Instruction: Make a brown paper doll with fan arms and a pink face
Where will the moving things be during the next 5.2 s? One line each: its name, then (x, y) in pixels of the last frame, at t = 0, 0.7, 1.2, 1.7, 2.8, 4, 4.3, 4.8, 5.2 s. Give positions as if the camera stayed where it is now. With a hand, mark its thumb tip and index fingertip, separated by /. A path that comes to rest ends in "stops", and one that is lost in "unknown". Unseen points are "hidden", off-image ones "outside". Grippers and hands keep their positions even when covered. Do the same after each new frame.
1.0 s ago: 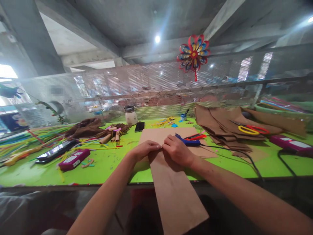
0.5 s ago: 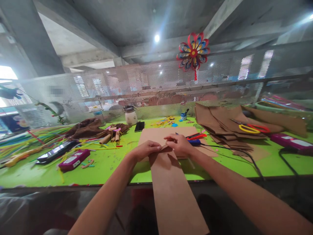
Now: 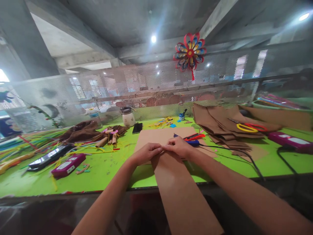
long brown paper strip: (180, 193) (183, 183) (183, 183) (183, 183) (182, 177) (187, 178) (163, 187) (158, 186) (166, 185)
left hand: (163, 150)/(162, 156) (162, 149)/(164, 150) (163, 148)/(163, 150) (163, 146)/(161, 153) (161, 145)/(160, 151) (155, 139)/(160, 141) (160, 146)/(162, 146) (159, 153)/(158, 153) (160, 154)/(160, 154)
right hand: (163, 148)/(168, 151) (165, 144)/(166, 146) (166, 141)/(166, 145) (167, 142)/(169, 146) unknown

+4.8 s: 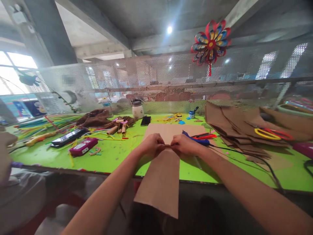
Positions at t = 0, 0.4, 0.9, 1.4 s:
long brown paper strip: (162, 178) (169, 178) (170, 175) (170, 180)
right hand: (172, 147)/(171, 148) (172, 147)/(171, 148) (178, 149)/(176, 150) (179, 149)/(177, 151)

